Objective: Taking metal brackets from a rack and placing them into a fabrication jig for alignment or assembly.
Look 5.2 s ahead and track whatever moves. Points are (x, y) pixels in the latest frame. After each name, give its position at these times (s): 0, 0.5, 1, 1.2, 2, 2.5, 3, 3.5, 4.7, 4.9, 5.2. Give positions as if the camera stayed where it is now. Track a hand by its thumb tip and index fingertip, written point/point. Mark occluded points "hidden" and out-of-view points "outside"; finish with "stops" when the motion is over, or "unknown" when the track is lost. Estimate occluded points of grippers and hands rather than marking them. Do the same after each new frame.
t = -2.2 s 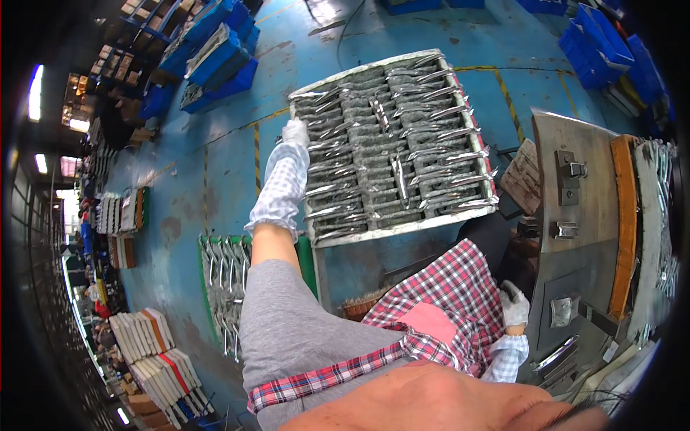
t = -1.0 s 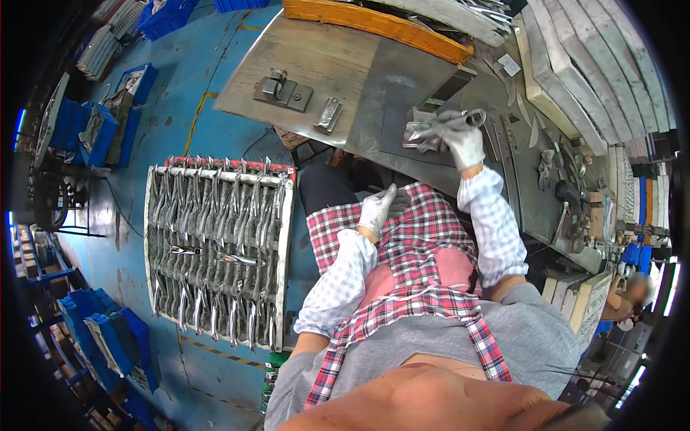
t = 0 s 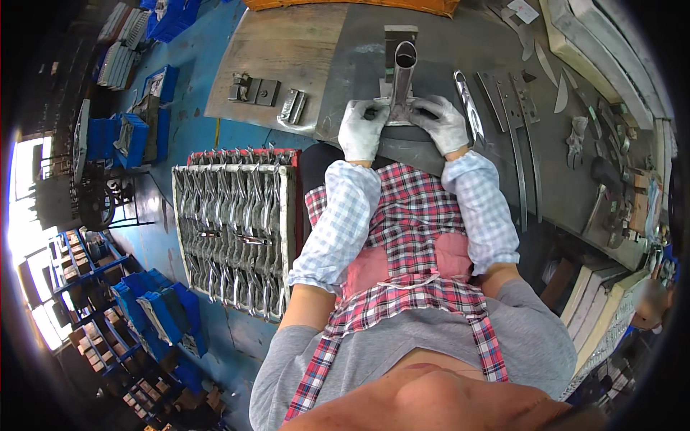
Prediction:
shiny tapered metal tube: (402, 82) (402, 78) (388, 75) (344, 150) (188, 276) hidden hidden hidden hidden (188, 278) (188, 278)
shiny tapered metal tube: hidden hidden hidden hidden hidden (225, 278) (338, 157) (423, 79) (396, 94) (324, 147) (206, 270)
left hand: (386, 111)/(377, 107) (384, 115)/(374, 114) (381, 113)/(370, 109) (368, 130)/(368, 122) (219, 251)/(215, 248) (202, 238)/(202, 242) (323, 176)/(324, 168) (386, 145)/(387, 136) (376, 120)/(371, 114) (322, 163)/(311, 151) (213, 276)/(209, 273)
right hand: (415, 119)/(414, 109) (406, 122)/(411, 109) (409, 107)/(410, 99) (376, 126)/(366, 118) (399, 147)/(390, 144) (373, 151)/(367, 149) (331, 172)/(325, 144) (408, 102)/(409, 91) (392, 105)/(394, 92) (344, 170)/(337, 156) (364, 167)/(356, 155)

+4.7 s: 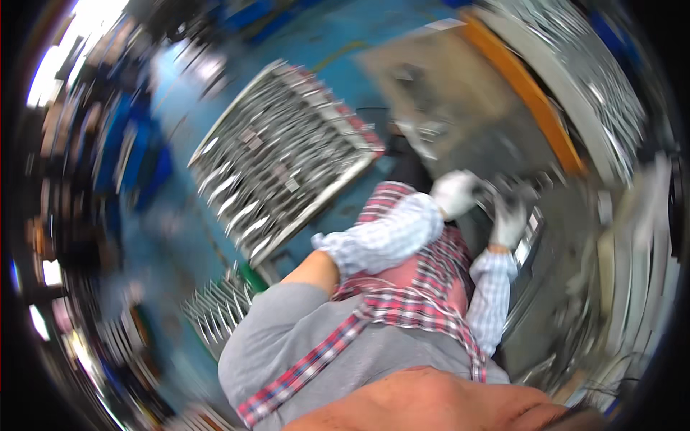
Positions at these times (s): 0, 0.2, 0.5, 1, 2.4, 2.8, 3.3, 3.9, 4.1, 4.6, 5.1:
shiny tapered metal tube: (507, 191) (433, 175) (219, 163) hidden hidden hidden hidden hidden hidden hidden hidden
shiny tapered metal tube: hidden hidden hidden hidden (480, 224) (525, 204) (508, 188) (491, 180) (496, 185) (447, 203) (202, 146)
left hand: (480, 193)/(478, 185) (426, 186)/(424, 170) (220, 174)/(218, 169) (210, 153)/(207, 155) (210, 167)/(211, 167) (323, 150)/(327, 137) (480, 189)/(474, 179) (470, 191)/(464, 182) (474, 194)/(468, 185) (455, 197)/(459, 191) (206, 144)/(205, 139)
right hand: (499, 195)/(505, 187) (426, 202)/(429, 189) (435, 212)/(436, 198) (476, 232)/(475, 221) (476, 228)/(471, 226) (508, 202)/(508, 197) (492, 212)/(502, 203) (478, 209)/(488, 205) (486, 210)/(492, 207) (453, 193)/(454, 183) (441, 216)/(433, 208)

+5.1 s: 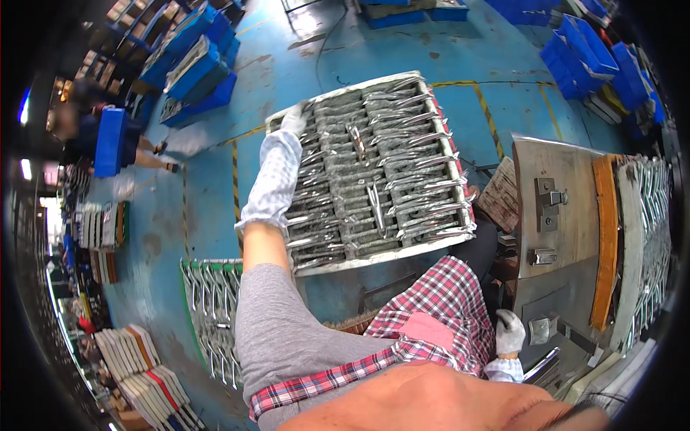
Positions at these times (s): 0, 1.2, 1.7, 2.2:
shiny tapered metal tube: (542, 363) (555, 337) (548, 319) (548, 313)
left hand: (311, 111)/(311, 104) (513, 322)/(517, 319) (532, 316)/(534, 305) (532, 313)/(532, 305)
right hand: (503, 323)/(502, 314) (541, 331)/(542, 326) (529, 332)/(537, 331) (529, 330)/(532, 327)

